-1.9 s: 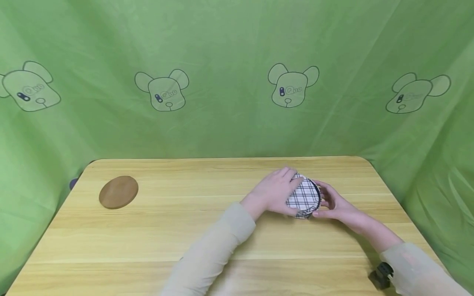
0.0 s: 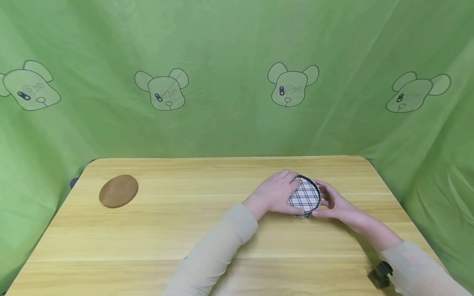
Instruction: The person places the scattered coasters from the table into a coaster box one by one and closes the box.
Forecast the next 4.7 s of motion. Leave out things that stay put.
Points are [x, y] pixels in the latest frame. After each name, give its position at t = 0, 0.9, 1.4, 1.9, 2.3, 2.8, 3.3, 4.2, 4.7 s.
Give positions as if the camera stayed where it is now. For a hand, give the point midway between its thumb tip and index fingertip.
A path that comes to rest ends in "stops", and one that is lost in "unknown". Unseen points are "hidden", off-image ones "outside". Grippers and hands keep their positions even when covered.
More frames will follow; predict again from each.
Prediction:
left hand: [313, 194] [304, 189] [289, 185] [275, 182] [264, 180] [251, 178] [237, 178] [204, 180] [187, 183]

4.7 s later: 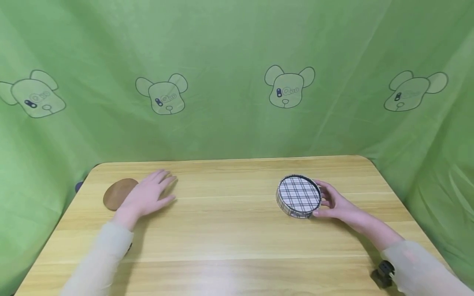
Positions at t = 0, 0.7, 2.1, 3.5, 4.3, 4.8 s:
brown round lid: [121, 194] [121, 194] [123, 193] [124, 195] [138, 193] [151, 192]
left hand: [188, 185] [167, 192] [141, 193] [139, 194] [152, 192] [164, 192]

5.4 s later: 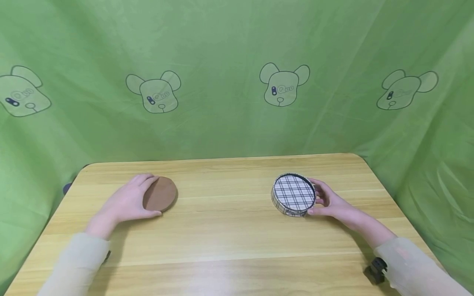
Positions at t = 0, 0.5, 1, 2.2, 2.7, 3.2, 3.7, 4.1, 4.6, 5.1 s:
brown round lid: [159, 194] [173, 194] [188, 192] [233, 189] [254, 190] [271, 191] [290, 191] [296, 191] stops
left hand: [172, 194] [186, 193] [201, 192] [245, 189] [265, 189] [282, 190] [300, 189] [305, 189] stops

